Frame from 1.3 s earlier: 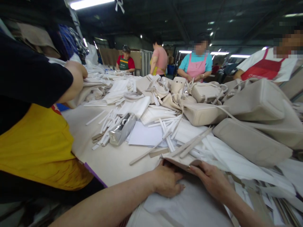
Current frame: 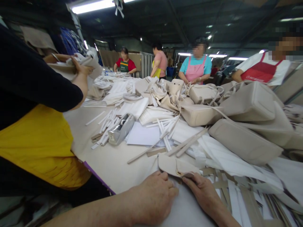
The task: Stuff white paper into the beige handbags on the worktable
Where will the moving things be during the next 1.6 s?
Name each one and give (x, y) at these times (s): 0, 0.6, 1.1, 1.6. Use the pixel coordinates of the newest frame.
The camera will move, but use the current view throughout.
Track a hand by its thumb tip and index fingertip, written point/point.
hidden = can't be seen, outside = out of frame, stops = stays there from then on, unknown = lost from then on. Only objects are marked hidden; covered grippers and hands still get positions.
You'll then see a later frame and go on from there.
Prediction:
left hand: (174, 204)/(175, 198) (171, 209)/(170, 203) (170, 206)/(167, 204) (170, 206)/(166, 204)
right hand: (184, 178)/(181, 181) (181, 182)/(179, 185) (184, 189)/(175, 185) (188, 192)/(176, 187)

